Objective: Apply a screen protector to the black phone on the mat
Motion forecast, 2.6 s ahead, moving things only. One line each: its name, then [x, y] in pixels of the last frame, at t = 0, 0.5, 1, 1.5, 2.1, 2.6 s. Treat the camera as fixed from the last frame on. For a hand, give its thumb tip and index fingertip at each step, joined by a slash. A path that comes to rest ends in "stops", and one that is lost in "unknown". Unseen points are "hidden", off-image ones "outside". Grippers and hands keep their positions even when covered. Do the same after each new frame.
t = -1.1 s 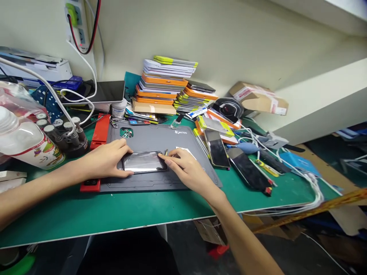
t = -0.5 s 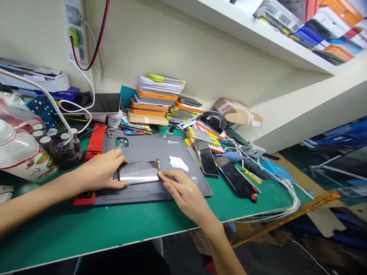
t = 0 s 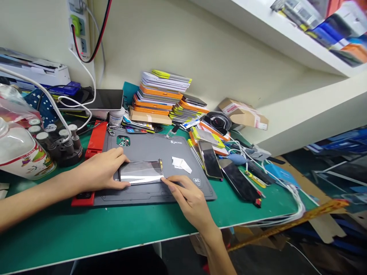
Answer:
left hand: [131, 183]/[126, 163] [128, 187]/[125, 165] [128, 194]/[125, 167] [123, 180]/[124, 162] outside outside
right hand: [171, 185]/[162, 179] [163, 179]/[154, 174] [154, 188]/[147, 172] [159, 195]/[157, 176] [165, 198]/[166, 177] [165, 196]/[165, 176]

